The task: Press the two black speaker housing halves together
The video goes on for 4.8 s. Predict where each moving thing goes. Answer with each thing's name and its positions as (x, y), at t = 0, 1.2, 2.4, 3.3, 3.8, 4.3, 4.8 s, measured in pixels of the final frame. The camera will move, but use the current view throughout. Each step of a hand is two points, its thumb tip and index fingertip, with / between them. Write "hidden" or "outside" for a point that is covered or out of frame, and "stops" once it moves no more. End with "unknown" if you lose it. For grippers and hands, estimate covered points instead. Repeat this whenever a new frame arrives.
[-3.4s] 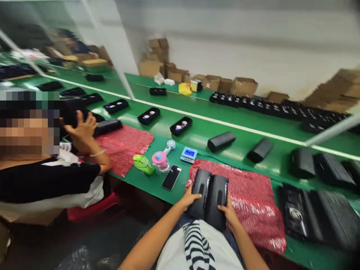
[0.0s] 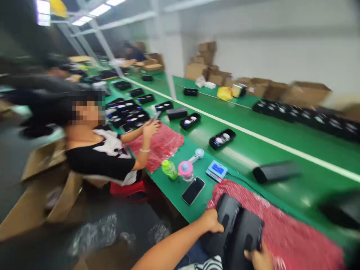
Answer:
black speaker housing: (222, 225) (222, 220) (210, 210) (236, 221) (229, 216) (226, 220) (239, 233)
black speaker housing: (246, 240) (246, 242) (269, 261) outside outside (275, 266) (270, 262)
left hand: (220, 231)/(218, 224) (221, 224)/(221, 215) (213, 208)/(210, 202) (231, 210)/(229, 208) (237, 231)/(221, 202) (233, 231)/(222, 202) (249, 246)/(230, 218)
right hand: (242, 241)/(245, 229) (246, 249)/(257, 233) (274, 264)/(278, 249) unknown

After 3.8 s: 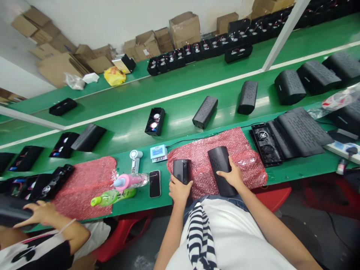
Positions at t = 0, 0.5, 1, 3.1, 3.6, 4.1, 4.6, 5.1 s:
black speaker housing: (181, 178) (183, 182) (194, 179) (195, 184) (194, 183) (195, 181) (193, 182) (193, 178)
black speaker housing: (223, 172) (217, 174) (214, 175) (214, 179) (215, 179) (213, 178) (211, 177) (212, 174)
left hand: (191, 181)/(171, 176) (188, 184)/(174, 174) (201, 181)/(186, 177) (194, 178)/(191, 176) (194, 178)/(188, 177) (194, 178)/(183, 168) (192, 176)/(184, 158) (190, 173)/(187, 155)
right hand: (218, 172)/(229, 157) (213, 180)/(225, 161) (209, 183)/(221, 163) (212, 172)/(213, 169) (212, 171)/(214, 168) unknown

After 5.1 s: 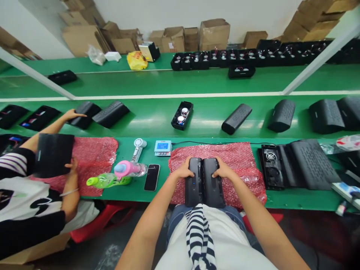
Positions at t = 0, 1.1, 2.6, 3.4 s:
left hand: (192, 176)/(193, 157) (192, 182)/(188, 159) (193, 176)/(188, 159) (194, 186)/(187, 161)

